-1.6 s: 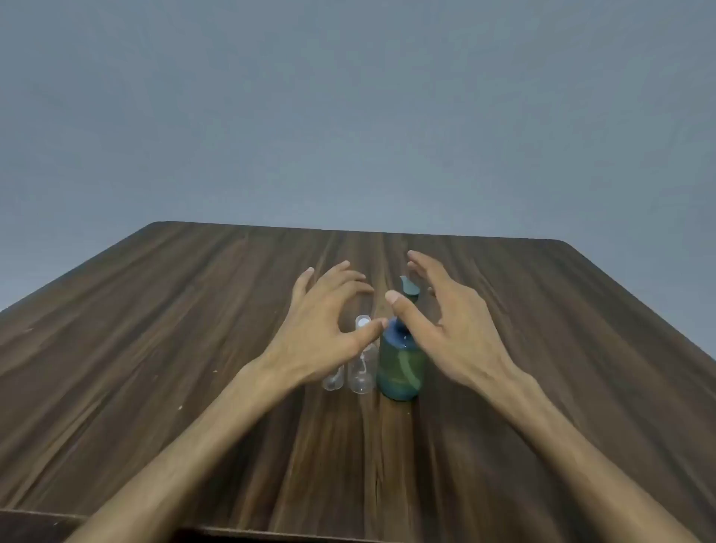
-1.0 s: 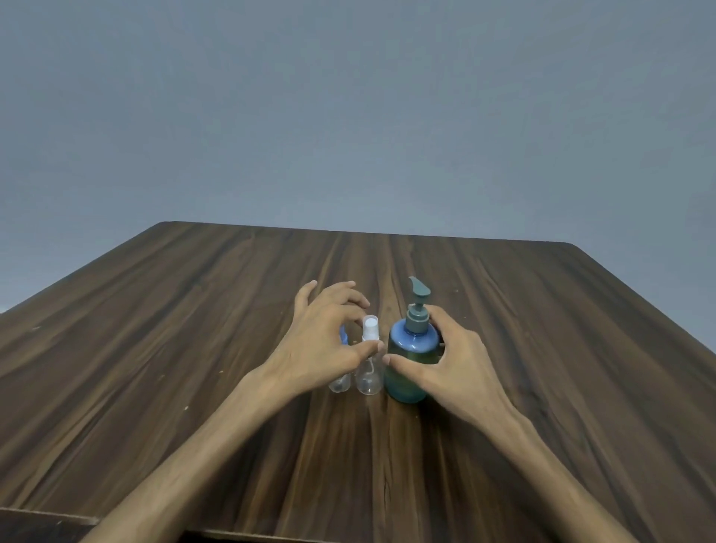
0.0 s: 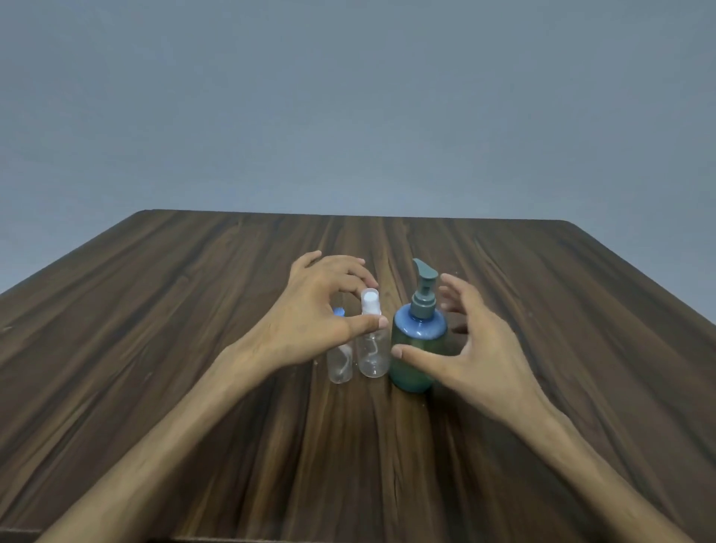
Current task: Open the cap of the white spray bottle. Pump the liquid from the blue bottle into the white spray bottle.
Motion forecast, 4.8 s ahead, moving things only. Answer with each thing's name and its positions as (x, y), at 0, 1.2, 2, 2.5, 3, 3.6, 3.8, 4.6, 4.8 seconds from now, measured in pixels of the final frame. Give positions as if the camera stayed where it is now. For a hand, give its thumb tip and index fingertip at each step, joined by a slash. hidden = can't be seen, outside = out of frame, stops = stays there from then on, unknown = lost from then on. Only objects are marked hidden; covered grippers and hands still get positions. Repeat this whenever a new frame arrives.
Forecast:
clear spray bottle body: (373, 350) (393, 393) (389, 398) (391, 397) (379, 393) (358, 394) (356, 394) (351, 384) (350, 383)
white spray cap with tube: (370, 303) (367, 350) (354, 371) (260, 353) (269, 422) (291, 414) (287, 428) stops
small spray bottle with blue cap: (339, 353) (339, 353) (339, 353) (339, 353) (339, 353) (339, 353) (339, 353) (297, 308) (295, 310)
left hand: (387, 318)/(373, 312) (407, 341)/(413, 331) (359, 370)/(363, 325) (294, 330)/(272, 310) (300, 419)/(296, 399) (317, 390)/(314, 378) (341, 361)/(326, 331) (306, 303)/(278, 271) (319, 338)/(314, 319)
right hand: (395, 353)/(436, 274) (374, 382)/(380, 367) (363, 391)/(384, 370) (369, 400)/(393, 374) (365, 399)/(382, 366) (343, 403)/(359, 366) (342, 406)/(354, 366) (336, 392)/(350, 357) (337, 389)/(353, 351)

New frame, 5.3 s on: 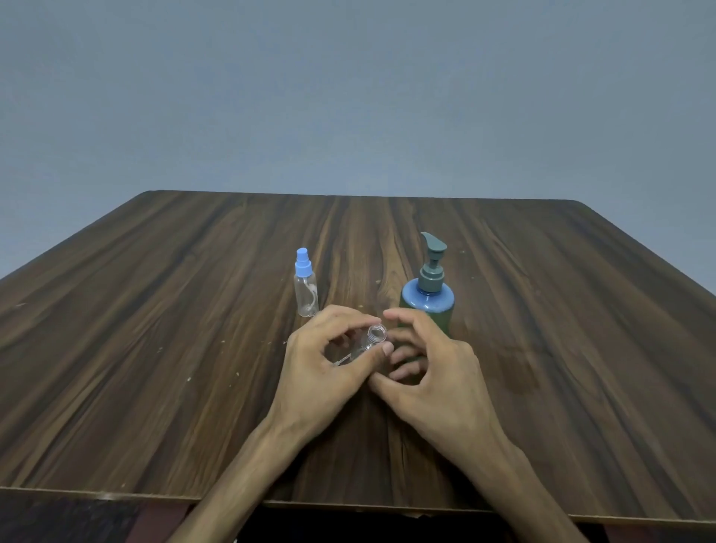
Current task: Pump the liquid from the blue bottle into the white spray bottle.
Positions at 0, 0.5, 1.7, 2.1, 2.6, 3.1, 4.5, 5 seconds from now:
blue-green pump bottle: (426, 307) (420, 319) (416, 337) stops
clear spray bottle body: (369, 350) (360, 309) (372, 291) (382, 299) (386, 293) (384, 301) stops
left hand: (383, 342)/(377, 320) (372, 295)/(384, 284) (397, 287)/(393, 251) (411, 297)/(404, 258) (420, 291)/(404, 264) (413, 295)/(396, 277) (422, 295)/(400, 272) (417, 298)/(398, 272)
right hand: (375, 370)/(383, 315) (431, 226)/(401, 262) (415, 243)/(407, 280) (411, 247)/(404, 275) (377, 206)/(367, 227) (360, 222)/(359, 262) (381, 247)/(366, 280) (378, 246)/(373, 277)

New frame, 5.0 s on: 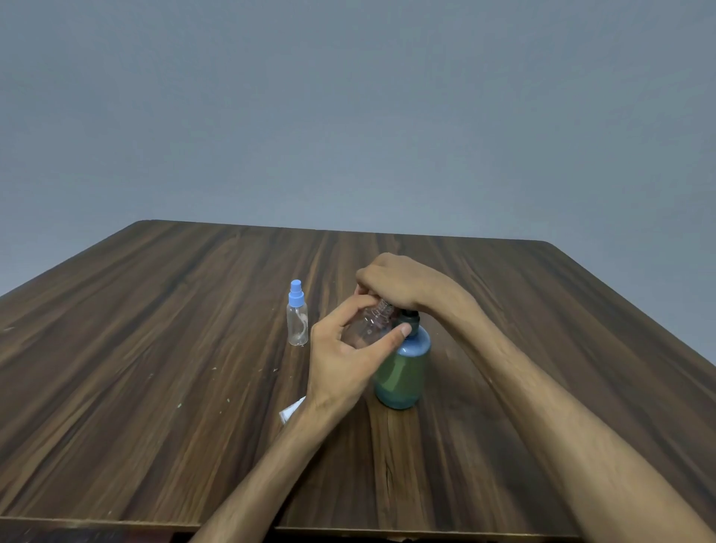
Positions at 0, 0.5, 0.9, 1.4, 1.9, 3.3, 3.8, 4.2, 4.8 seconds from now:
right hand: (366, 279)/(361, 307) (366, 285)/(372, 310) (362, 275)/(360, 308) (363, 278)/(365, 310) (363, 271)/(365, 306) (359, 271)/(363, 309) (363, 264)/(361, 303) (365, 276)/(363, 307) (368, 276)/(365, 304)

